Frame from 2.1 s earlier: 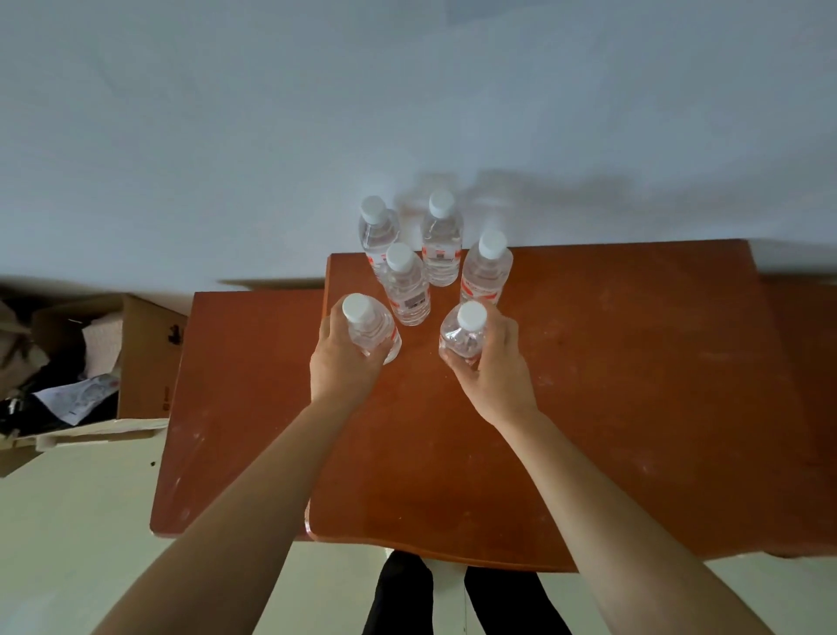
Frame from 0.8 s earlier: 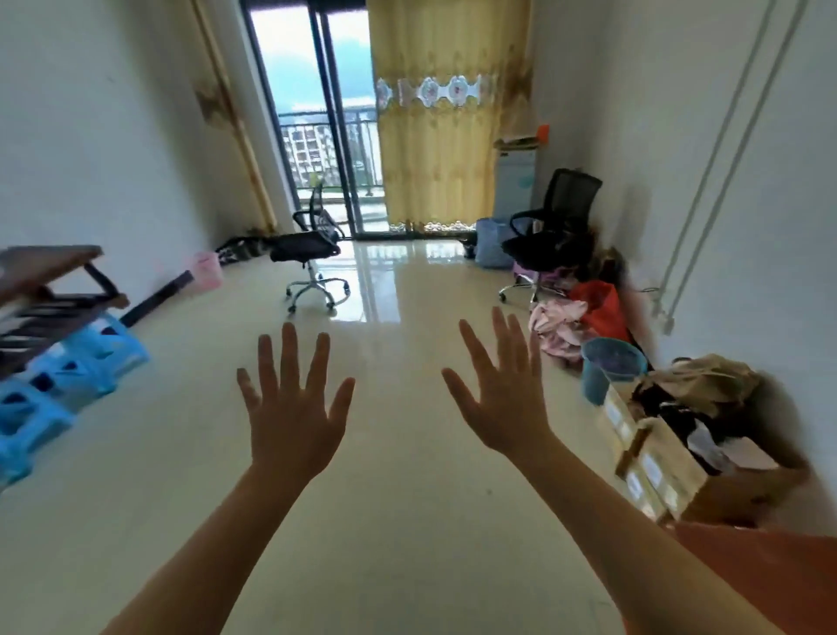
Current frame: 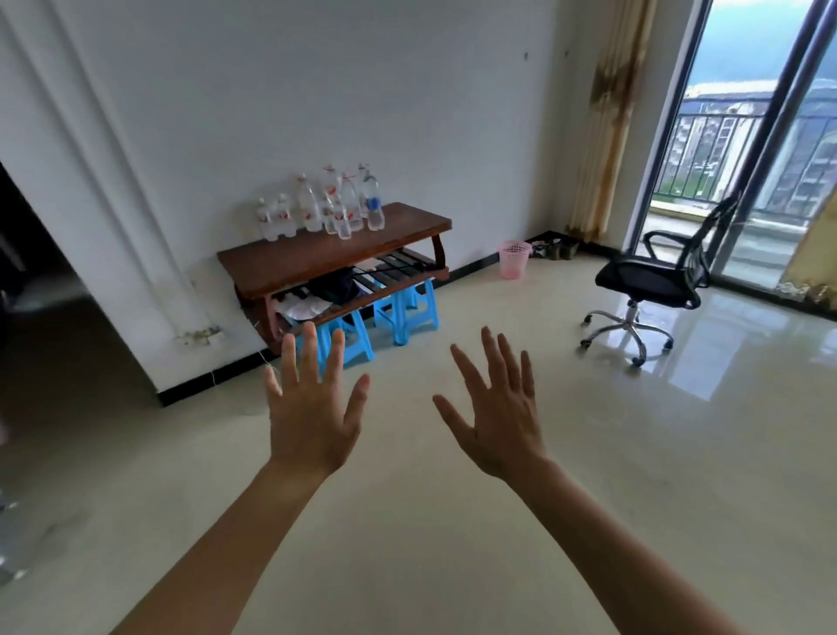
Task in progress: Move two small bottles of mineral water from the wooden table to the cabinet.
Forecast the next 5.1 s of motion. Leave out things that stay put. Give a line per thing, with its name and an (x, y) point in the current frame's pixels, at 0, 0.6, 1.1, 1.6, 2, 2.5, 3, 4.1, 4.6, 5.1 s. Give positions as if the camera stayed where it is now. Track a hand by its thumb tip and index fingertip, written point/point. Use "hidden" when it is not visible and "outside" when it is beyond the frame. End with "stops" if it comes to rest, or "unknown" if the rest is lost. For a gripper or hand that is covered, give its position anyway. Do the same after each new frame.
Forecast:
small red-label water bottle: (267, 220) (267, 220) (267, 220) (267, 220) (267, 220) (267, 220) (267, 220) (323, 198) (428, 203) (543, 234)
small red-label water bottle: (285, 216) (285, 216) (285, 216) (285, 216) (285, 216) (285, 216) (285, 215) (353, 203) (446, 217) (528, 267)
left hand: (362, 373)/(333, 335) (307, 258)/(291, 245) (326, 222)/(315, 216) (301, 199)/(287, 197) (274, 203)/(259, 195) (271, 210)/(251, 202) (273, 216)/(256, 211) (324, 203)/(318, 182) (423, 212)/(424, 185) (532, 247)/(540, 208)
right hand: (441, 393)/(457, 348) (347, 265)/(353, 242) (355, 217)/(362, 207) (330, 202)/(332, 186) (301, 199)/(302, 182) (283, 209)/(291, 194) (283, 217)/(285, 203) (350, 213)/(351, 186) (437, 227)/(444, 198) (519, 273)/(525, 242)

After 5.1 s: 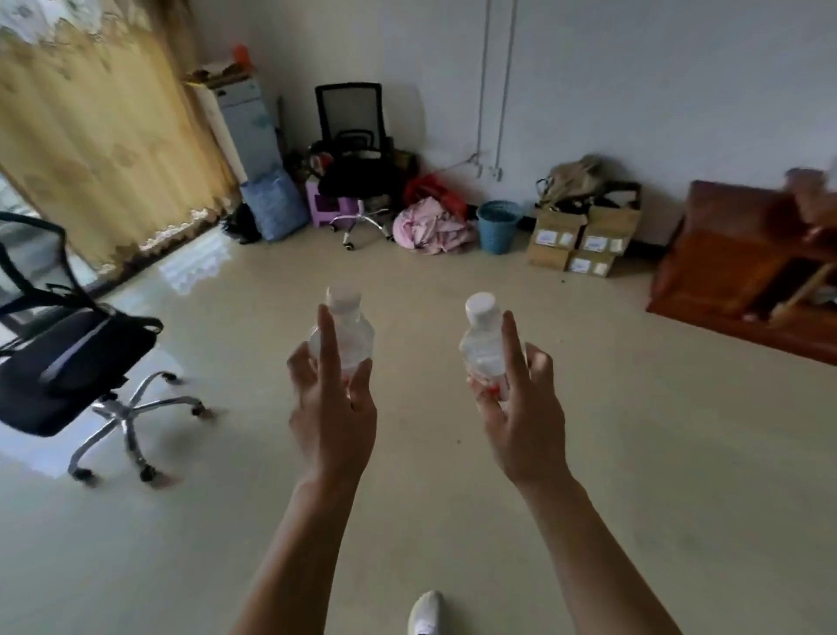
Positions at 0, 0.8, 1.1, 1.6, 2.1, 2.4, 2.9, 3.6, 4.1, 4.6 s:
small red-label water bottle: (343, 338) outside outside outside outside outside outside outside stops
small red-label water bottle: (488, 347) outside outside outside outside outside outside outside outside outside
left hand: (369, 366)/(323, 308) outside outside outside outside outside outside outside outside outside
right hand: (476, 376)/(515, 314) outside outside outside outside outside outside outside outside outside

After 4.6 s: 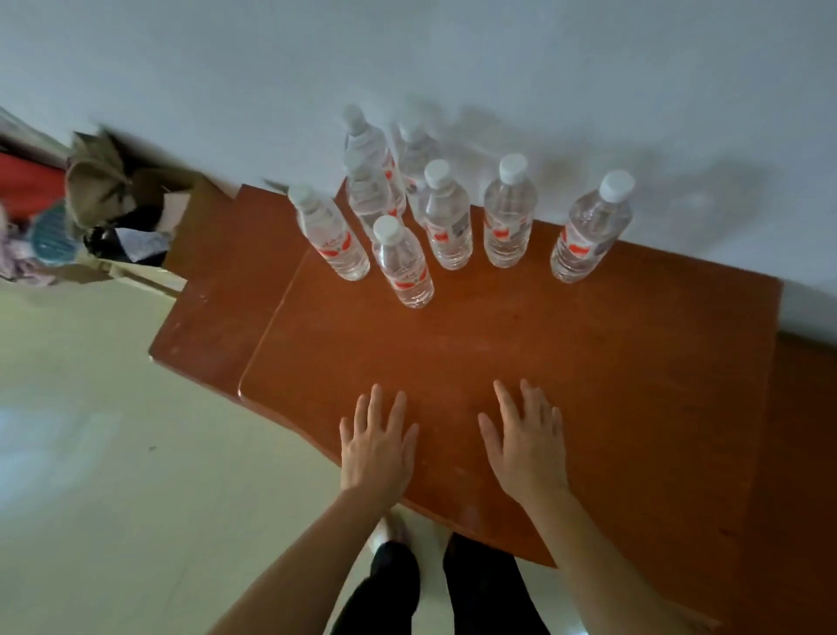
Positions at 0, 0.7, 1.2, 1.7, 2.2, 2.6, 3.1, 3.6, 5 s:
left hand: (414, 422)/(398, 391) outside unknown
right hand: (485, 412)/(501, 382) outside outside unknown

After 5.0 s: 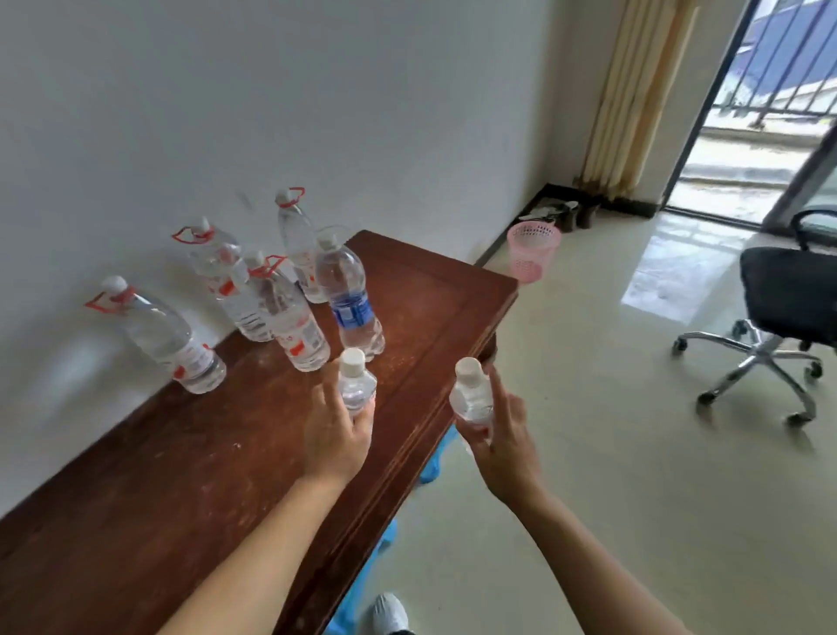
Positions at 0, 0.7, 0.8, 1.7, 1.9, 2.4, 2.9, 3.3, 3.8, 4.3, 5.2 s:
small red-label water bottle: (353, 385) outside outside hidden hidden hidden hidden hidden hidden hidden hidden
small red-label water bottle: (473, 397) outside outside hidden hidden hidden hidden hidden hidden hidden hidden
left hand: (372, 408)/(339, 360) outside outside unknown
right hand: (459, 424)/(491, 366) outside unknown

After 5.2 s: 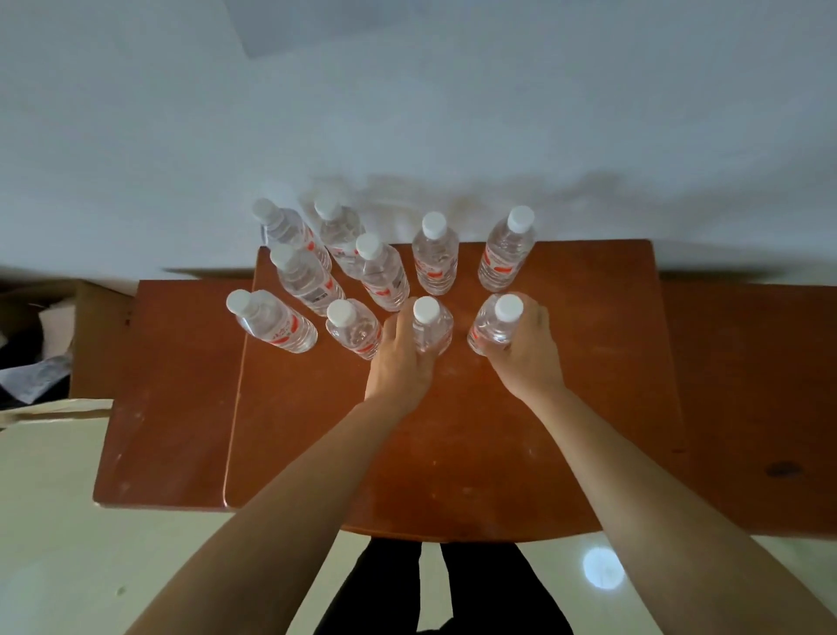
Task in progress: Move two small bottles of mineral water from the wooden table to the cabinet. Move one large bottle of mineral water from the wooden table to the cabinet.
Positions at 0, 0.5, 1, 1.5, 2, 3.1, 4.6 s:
small red-label water bottle: (494, 325) (511, 307) stops
left hand: (438, 342)/(414, 299) (247, 373)/(219, 317) unknown
right hand: (477, 338)/(511, 294) (380, 318)/(381, 261) outside unknown

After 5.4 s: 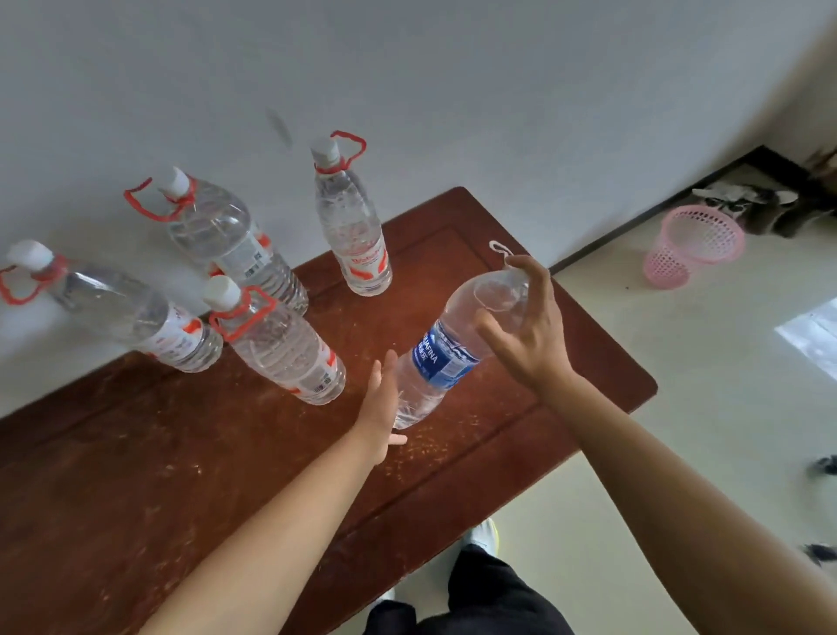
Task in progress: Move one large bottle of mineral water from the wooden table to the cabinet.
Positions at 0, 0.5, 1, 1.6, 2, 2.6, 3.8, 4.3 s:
large blue-label water bottle: (454, 344) (463, 376) outside hidden hidden hidden hidden hidden
left hand: (392, 344)/(381, 353) (425, 363)/(423, 376) (558, 563)/(551, 533) unknown
right hand: (479, 308)/(508, 261) (463, 344)/(518, 264) outside unknown

